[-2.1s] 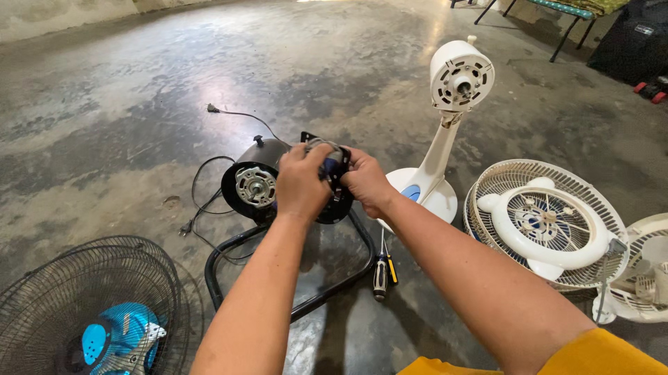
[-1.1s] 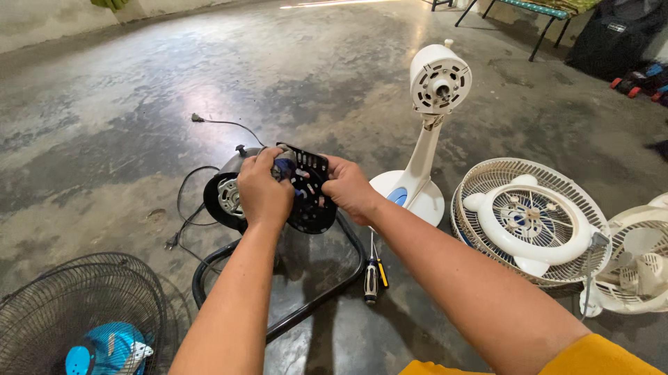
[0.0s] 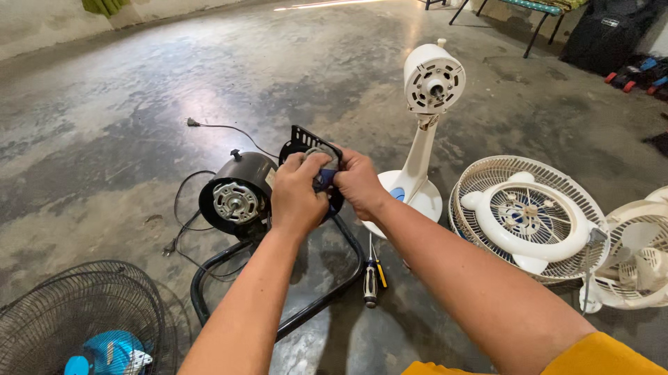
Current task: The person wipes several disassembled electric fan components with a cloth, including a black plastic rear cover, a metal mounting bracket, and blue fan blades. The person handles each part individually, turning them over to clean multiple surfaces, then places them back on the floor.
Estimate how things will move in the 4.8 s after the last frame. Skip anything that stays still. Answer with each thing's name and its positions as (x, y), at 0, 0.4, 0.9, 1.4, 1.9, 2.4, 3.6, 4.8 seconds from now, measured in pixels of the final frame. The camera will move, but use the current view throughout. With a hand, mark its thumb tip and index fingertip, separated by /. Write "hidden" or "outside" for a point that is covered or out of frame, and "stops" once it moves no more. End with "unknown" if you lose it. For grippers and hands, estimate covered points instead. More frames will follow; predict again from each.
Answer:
black plastic rear cover: (310, 167) (305, 185) (311, 184) (326, 192) (309, 168) (296, 152) (290, 171) (353, 162)
blue and grey cloth: (324, 174) (281, 172) (278, 190) (319, 177) (296, 161) (316, 163) (264, 166) (332, 200)
left hand: (320, 186)/(326, 159) (279, 175)/(275, 148) (289, 178)/(273, 149) (312, 187)/(315, 146) (290, 167)/(290, 143) (311, 175)/(317, 147) (257, 172)/(253, 149) (352, 217)/(334, 181)
right hand: (323, 177)/(313, 154) (318, 191)/(297, 160) (322, 189)/(310, 158) (331, 190)/(308, 157) (333, 184)/(312, 143) (321, 177)/(312, 153) (324, 186)/(303, 144) (360, 168)/(372, 129)

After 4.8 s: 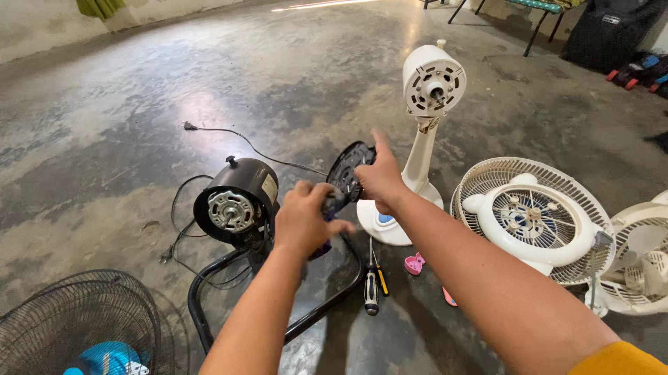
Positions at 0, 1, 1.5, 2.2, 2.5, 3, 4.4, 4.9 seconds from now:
black plastic rear cover: (351, 172) (344, 210) (349, 241) (351, 247) (329, 251) stops
blue and grey cloth: (330, 210) (329, 228) (320, 242) (329, 230) (329, 228) (217, 210) outside outside
black wire fan grille with centre ring: (75, 331) (75, 331) (75, 331) (75, 331) (75, 331) (75, 331) outside outside
left hand: (350, 227)/(332, 190) (338, 239)/(334, 222) (320, 249)/(317, 233) (333, 238)/(325, 222) (332, 231)/(324, 217) (219, 199)/(202, 186) outside outside
right hand: (359, 175)/(372, 135) (355, 204)/(361, 185) (360, 237)/(358, 211) (369, 233)/(364, 227) (348, 223)/(354, 198) (255, 179)/(264, 153) (167, 349)/(182, 351) (144, 339)/(145, 330)

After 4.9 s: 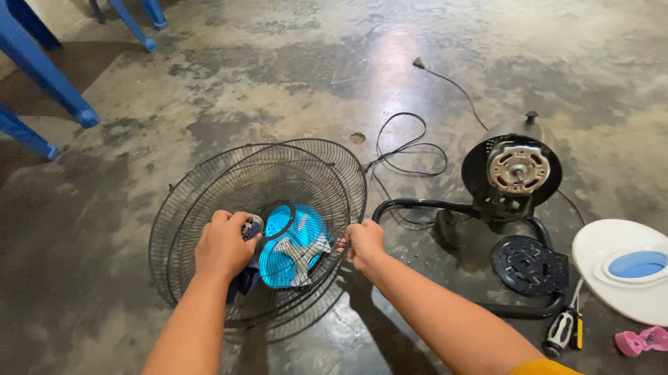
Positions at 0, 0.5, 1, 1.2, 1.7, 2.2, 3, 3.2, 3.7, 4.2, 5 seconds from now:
blue and grey cloth: (248, 255) (276, 183) (289, 227) (274, 238) (242, 275) (257, 278) (340, 230) (377, 228) (480, 215) (566, 217) (608, 257)
black wire fan grille with centre ring: (261, 223) (337, 176) (371, 171) (372, 170) (366, 174) stops
three-armed metal bracket: (302, 256) (302, 256) (302, 256) (302, 256) (302, 256) (316, 247) (362, 212) (403, 201) (523, 181) (582, 176) (619, 180)
left hand: (260, 236)/(250, 218) (284, 189)/(273, 171) (298, 209)/(290, 194) (283, 225)/(275, 210) (252, 250)/(242, 235) (268, 256)/(259, 238) (344, 197)/(346, 199) (387, 190)/(375, 178) (500, 176)/(445, 160) (599, 187)/(559, 157) (613, 216)/(622, 190)
right hand: (348, 233)/(351, 227) (401, 206)/(404, 202) (408, 213)/(413, 213) (399, 221)/(397, 222) (318, 277)/(321, 264) (318, 260)/(319, 259) (381, 224)/(375, 214) (412, 225)/(412, 206) (512, 208)/(514, 197) (583, 169)/(561, 180) (635, 171)/(604, 164)

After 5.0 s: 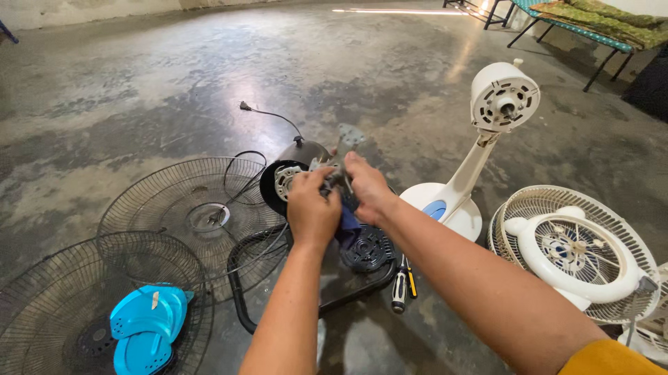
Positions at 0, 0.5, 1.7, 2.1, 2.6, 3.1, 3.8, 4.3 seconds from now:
blue and grey cloth: (343, 217) (364, 221) (330, 211) (348, 220) (341, 220) (308, 226) (325, 234) (307, 239)
three-armed metal bracket: (340, 161) (360, 150) (341, 171) (345, 169) (342, 176) (333, 185) (332, 184) (322, 195)
left hand: (335, 189)/(331, 170) (361, 196)/(365, 179) (313, 178)/(308, 167) (341, 196)/(344, 179) (332, 201)/(338, 186) (296, 205)/(298, 189) (322, 206)/(320, 192) (317, 192)/(310, 186)
right hand: (350, 152)/(335, 153) (375, 140)/(363, 142) (351, 159)/(352, 165) (354, 160)/(358, 166) (349, 164)/(353, 170) (341, 168)/(349, 176) (343, 166)/(351, 171) (329, 201)/(338, 200)

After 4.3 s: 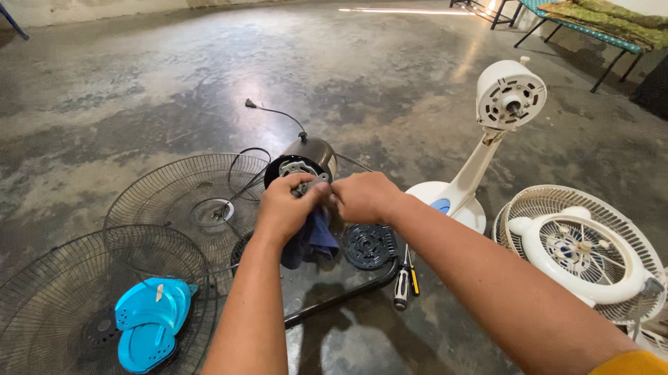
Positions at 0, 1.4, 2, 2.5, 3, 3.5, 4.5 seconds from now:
blue and grey cloth: (311, 235) (329, 212) (338, 214) (347, 214) (325, 217) (347, 214) (324, 220)
three-armed metal bracket: (328, 191) (335, 176) (336, 166) (340, 166) (339, 177) (342, 168) (351, 170)
left hand: (322, 188)/(315, 183) (310, 187)/(313, 173) (323, 186)/(323, 174) (334, 183)/(333, 172) (306, 184)/(301, 176) (335, 190)/(335, 178) (306, 197)/(303, 184)
right hand: (334, 198)/(343, 197) (340, 174)/(346, 174) (343, 165)/(346, 163) (347, 166)/(350, 163) (343, 174)/(352, 175) (345, 168)/(356, 170) (363, 157)/(374, 157)

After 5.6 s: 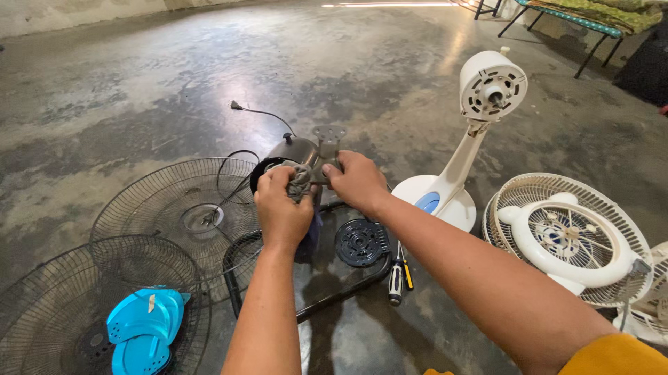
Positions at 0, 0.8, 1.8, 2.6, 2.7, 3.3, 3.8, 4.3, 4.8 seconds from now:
blue and grey cloth: (305, 198) (351, 176) (322, 194) (293, 217) (298, 225) (313, 213) (312, 215) (299, 168) (322, 168)
three-armed metal bracket: (323, 168) (357, 157) (342, 167) (332, 181) (331, 188) (331, 161) (350, 160) (331, 165) (329, 154)
left hand: (313, 189)/(294, 173) (353, 184)/(351, 162) (321, 195)/(317, 178) (309, 171)/(288, 169) (326, 184)/(309, 181) (293, 158)/(294, 164) (288, 158)/(287, 170) (311, 177)/(308, 169) (333, 185)/(332, 172)
right hand: (326, 167)/(332, 169) (360, 157)/(366, 158) (349, 169)/(354, 165) (343, 194)/(350, 188) (339, 204)/(343, 196) (334, 186)/(360, 123) (351, 167)/(365, 152) (335, 175)/(343, 159) (339, 166)/(340, 155)

